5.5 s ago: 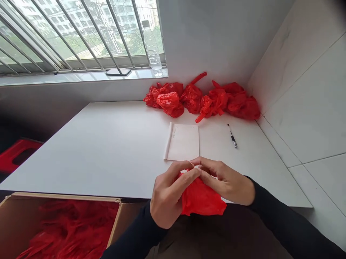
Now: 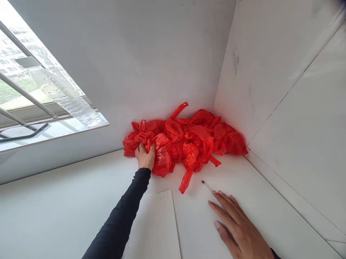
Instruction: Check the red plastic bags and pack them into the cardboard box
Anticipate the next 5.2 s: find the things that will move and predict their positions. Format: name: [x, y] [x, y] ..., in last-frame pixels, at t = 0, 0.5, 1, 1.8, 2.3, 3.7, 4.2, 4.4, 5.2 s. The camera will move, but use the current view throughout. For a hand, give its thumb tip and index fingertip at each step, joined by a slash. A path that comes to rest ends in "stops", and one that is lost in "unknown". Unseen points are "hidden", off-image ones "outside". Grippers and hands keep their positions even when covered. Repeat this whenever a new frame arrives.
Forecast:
red plastic bag: [161, 156] [161, 158] [161, 158] [158, 180] hidden hidden hidden hidden hidden
left hand: [153, 144]/[143, 142] [155, 175]/[138, 161] [105, 244]/[104, 218] [131, 180]/[138, 176] outside unknown
right hand: [216, 224]/[209, 203] [218, 229]/[209, 210] [220, 232]/[211, 212] [227, 224]/[220, 210] unknown

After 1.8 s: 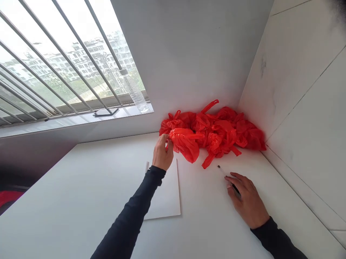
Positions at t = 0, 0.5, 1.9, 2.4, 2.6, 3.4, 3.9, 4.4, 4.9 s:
red plastic bag: [185, 143] outside outside outside outside outside outside outside outside
left hand: [169, 141]/[173, 141] [179, 236]/[181, 234] outside outside outside outside outside outside outside
right hand: [230, 186]/[226, 179] [223, 248]/[213, 242] outside outside/[215, 255] outside outside outside outside/[212, 258] outside

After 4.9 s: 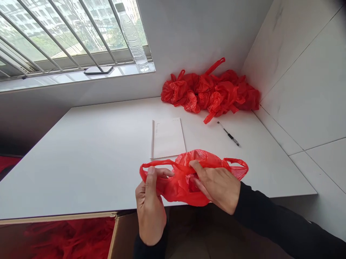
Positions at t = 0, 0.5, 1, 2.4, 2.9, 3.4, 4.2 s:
left hand: [154, 168]/[170, 176] [168, 182]/[158, 166] [170, 183]/[158, 165] [172, 182]/[159, 165] [170, 184]/[155, 167] [173, 185]/[163, 167] [153, 202]/[164, 190]
right hand: [198, 176]/[194, 170] [204, 186]/[202, 183] [194, 178]/[198, 184] [193, 180]/[195, 178] [200, 170]/[199, 173] [201, 158]/[207, 168] [219, 175]/[216, 172]

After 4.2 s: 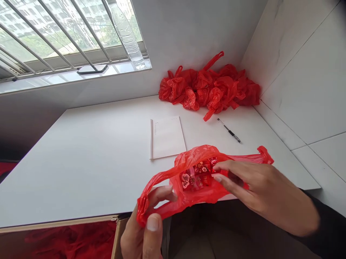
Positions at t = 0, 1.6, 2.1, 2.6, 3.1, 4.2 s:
red plastic bag: [197, 178] [249, 242] [242, 214] [217, 187] [217, 190] [210, 187]
left hand: [153, 208]/[165, 194] [253, 203]/[222, 171] [212, 192]/[218, 200] [152, 161]/[166, 173] [234, 194]/[206, 156] [192, 173]/[199, 163]

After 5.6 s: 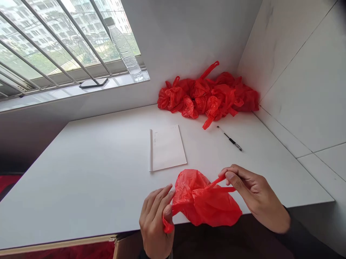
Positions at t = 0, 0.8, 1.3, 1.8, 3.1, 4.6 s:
red plastic bag: [204, 200] [201, 198] [203, 196] [202, 195] [216, 207] [217, 204]
left hand: [167, 205]/[178, 190] [196, 197]/[197, 176] [172, 191]/[180, 192] [184, 194]/[182, 184] [199, 192]/[200, 183] [217, 206]/[214, 191]
right hand: [226, 174]/[220, 179] [212, 196]/[200, 178] [220, 185]/[213, 179] [216, 197]/[211, 183] [222, 196]/[216, 176] [226, 185]/[220, 179]

